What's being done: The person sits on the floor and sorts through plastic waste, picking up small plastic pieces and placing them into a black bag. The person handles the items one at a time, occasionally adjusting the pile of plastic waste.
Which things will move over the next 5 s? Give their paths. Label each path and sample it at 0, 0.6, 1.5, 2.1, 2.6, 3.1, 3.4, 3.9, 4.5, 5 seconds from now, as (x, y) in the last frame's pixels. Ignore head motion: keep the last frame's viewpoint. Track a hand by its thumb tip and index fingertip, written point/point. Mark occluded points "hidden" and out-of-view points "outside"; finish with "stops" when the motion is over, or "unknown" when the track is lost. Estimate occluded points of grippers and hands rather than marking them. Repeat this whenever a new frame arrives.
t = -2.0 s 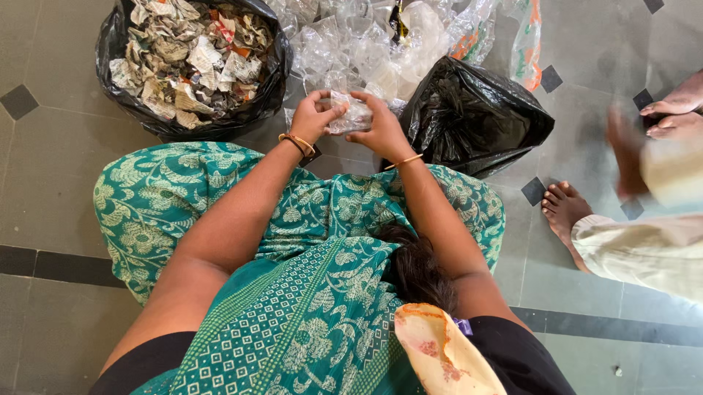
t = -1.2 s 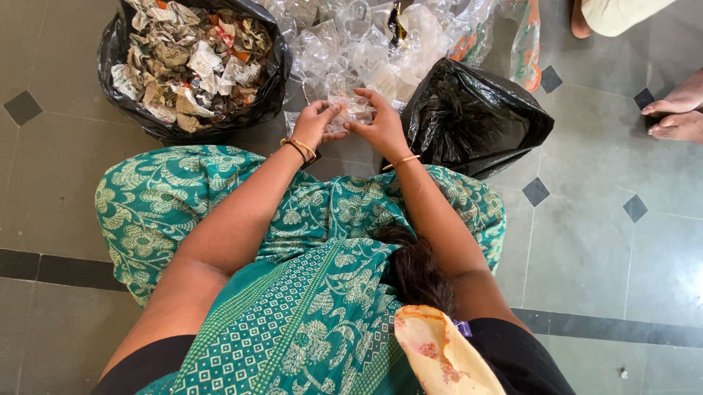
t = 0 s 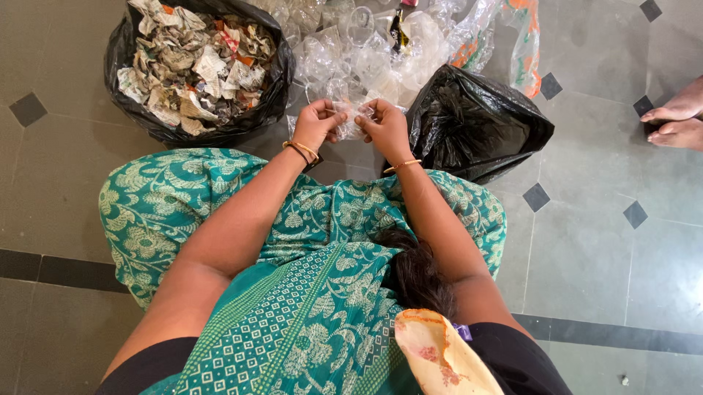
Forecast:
clear plastic cup: (349, 121) (345, 115) (363, 115) (361, 114) (352, 118) (344, 117) (341, 114) (341, 113) (349, 115) (353, 120)
left hand: (346, 115)/(341, 115) (336, 112)/(331, 106) (345, 129)/(359, 105) (353, 117)/(350, 108) (354, 122)/(354, 109) (349, 118)/(344, 109) (348, 119)/(341, 112) (347, 117)/(341, 114) (359, 126)/(344, 121) (353, 126)/(349, 122)
right hand: (357, 118)/(361, 112) (343, 131)/(346, 97) (369, 110)/(369, 97) (361, 112)/(365, 98) (361, 123)/(359, 102) (359, 138)/(349, 97) (342, 142)/(347, 98) (355, 128)/(349, 105) (363, 118)/(360, 107) (362, 120)/(356, 114)

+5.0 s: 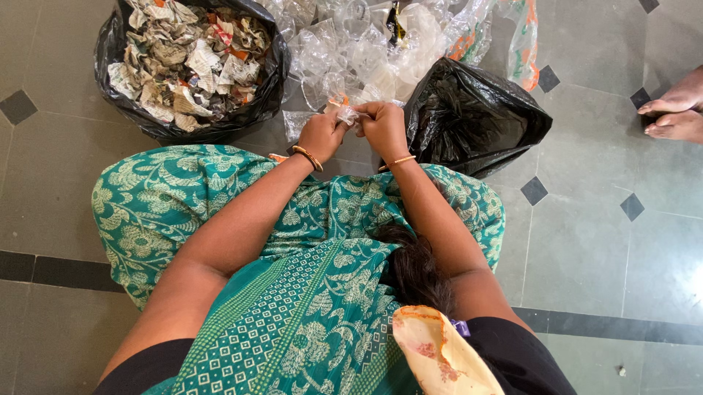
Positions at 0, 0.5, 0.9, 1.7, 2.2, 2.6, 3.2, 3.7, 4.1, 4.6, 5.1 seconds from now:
clear plastic cup: (349, 115) (383, 100) (459, 111) (467, 123) (473, 133) stops
clear plastic cup: (295, 124) (295, 124) (315, 106) (315, 120) (324, 122) (331, 127) (340, 132) (357, 128) (358, 121) (354, 103) (342, 103)
left hand: (350, 121)/(345, 117) (350, 120)/(344, 123) (325, 103)/(320, 103) (302, 115)/(305, 109) (308, 117)/(311, 111) (315, 125)/(319, 119) (324, 123)/(324, 122) (348, 132)/(345, 133) (351, 133)/(346, 131) (350, 110)/(347, 94) (340, 103)/(338, 96)
right hand: (359, 115)/(353, 109) (397, 103)/(390, 88) (478, 112)/(470, 99) (462, 94)/(468, 79) (366, 115)/(363, 100) (363, 130)/(357, 117) (364, 133)/(357, 119) (357, 138)/(352, 109) (354, 141)/(352, 112) (367, 105)/(361, 91) (353, 122)/(351, 85)

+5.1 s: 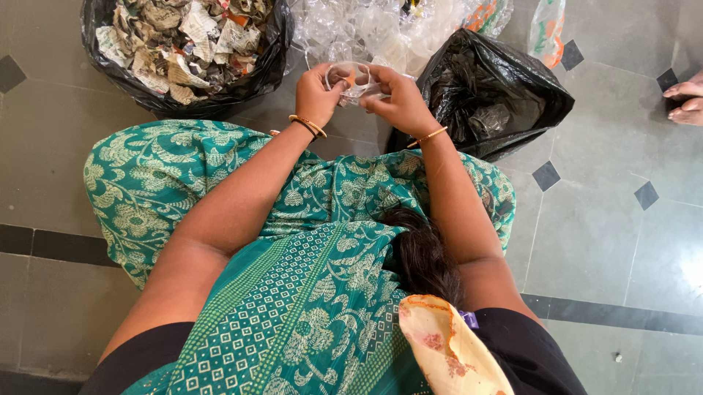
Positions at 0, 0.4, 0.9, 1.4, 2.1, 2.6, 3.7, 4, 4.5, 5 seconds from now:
clear plastic cup: (351, 82) (357, 82) (377, 83) (367, 86) (357, 91) (361, 89) (365, 93) (367, 87) (450, 66) (470, 97)
left hand: (348, 82)/(346, 75) (346, 86)/(349, 74) (366, 111)/(365, 72) (363, 94)/(362, 80) (353, 90)/(349, 81) (356, 83)/(358, 85) (363, 94)/(357, 98) (360, 89)/(354, 102) (358, 93)/(352, 105) (359, 95)/(354, 107)
right hand: (362, 104)/(361, 63) (365, 95)/(366, 60) (392, 76)/(380, 58) (379, 84)/(369, 69) (358, 115)/(357, 74) (364, 93)/(375, 77) (368, 89)/(381, 91) (369, 84)/(375, 75) (465, 66)/(467, 51) (485, 92)/(488, 70)

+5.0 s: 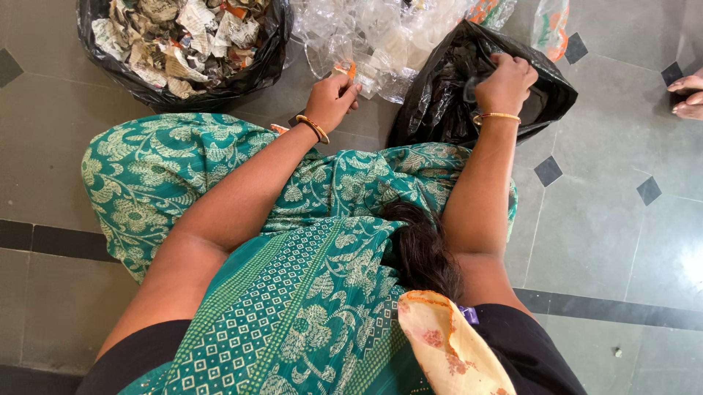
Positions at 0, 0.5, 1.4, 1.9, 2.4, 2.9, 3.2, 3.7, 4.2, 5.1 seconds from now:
clear plastic cup: (475, 88) (480, 111) stops
clear plastic cup: hidden (380, 64) (373, 58) (359, 63) (357, 66) (355, 69) (358, 64) (362, 70) (359, 80) (355, 75)
left hand: (360, 85)/(355, 98) (360, 87)/(353, 99) (356, 80)/(345, 77) (349, 71)/(354, 75) (335, 54)/(348, 67) (329, 52)/(331, 54) (340, 62)/(335, 48) (357, 85)/(349, 53) (350, 85)/(351, 69) (343, 69)/(344, 64)
right hand: (490, 83)/(493, 60) (389, 99)/(385, 68) (369, 80)/(380, 37) (361, 95)/(364, 39) (363, 91)/(361, 47) (366, 90)/(361, 59) (364, 90)/(365, 48) (363, 79)/(367, 57) (358, 86)/(357, 66) (357, 84)/(359, 58)

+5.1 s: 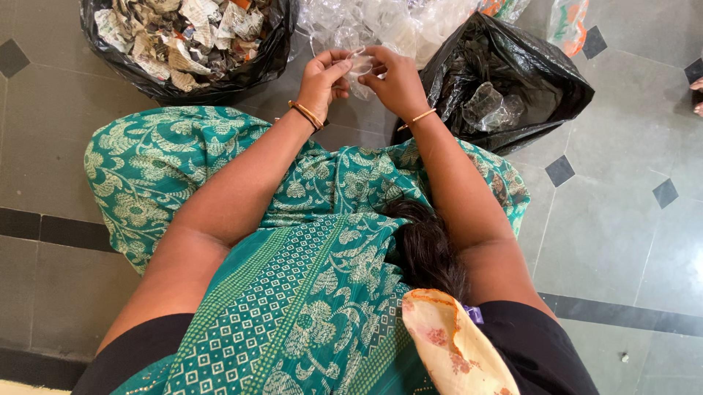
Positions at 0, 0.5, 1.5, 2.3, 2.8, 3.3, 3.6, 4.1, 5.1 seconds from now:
clear plastic cup: (359, 69) (362, 75) (356, 66) (365, 70) (379, 68) (497, 64) (496, 57) (500, 63) (508, 77)
left hand: (347, 63)/(349, 58) (355, 72)/(358, 61) (344, 62)/(356, 56) (361, 73)/(357, 76) (362, 76)/(362, 83) (360, 87)/(362, 87) stops
right hand: (361, 78)/(364, 52) (370, 68)/(361, 57) (359, 69)/(365, 55) (365, 61)/(379, 68) (378, 59)/(388, 64) (507, 61)/(505, 47) (504, 64)/(507, 48) (481, 56)/(489, 52) (405, 42)/(408, 31)

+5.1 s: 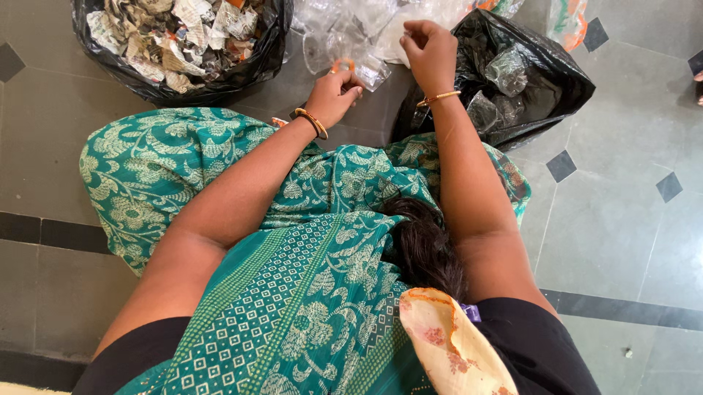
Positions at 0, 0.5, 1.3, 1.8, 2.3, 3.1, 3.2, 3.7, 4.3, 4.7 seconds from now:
clear plastic cup: (368, 38) (362, 48) (358, 59) (363, 64) (364, 60) (350, 72) (347, 75) (345, 71) (367, 66) (368, 70)
crumpled clear plastic cup: (320, 50) (312, 55) (330, 134) stops
left hand: (360, 89)/(361, 89) (355, 71)/(337, 41) (356, 78)/(348, 46) (357, 82)/(354, 47) (360, 80)/(352, 47) (343, 66)/(336, 62) (337, 64)/(333, 57) (341, 67)/(342, 53) (342, 62)/(357, 48) (355, 71)/(364, 53)
right hand: (404, 37)/(406, 26) (387, 49)/(394, 33) (378, 56)/(373, 59) (370, 66)/(369, 33) (371, 64)/(373, 41) (358, 102)/(349, 45) (361, 116)/(343, 53) (354, 77)/(352, 60) (384, 54)/(381, 49) (387, 60)/(379, 54)

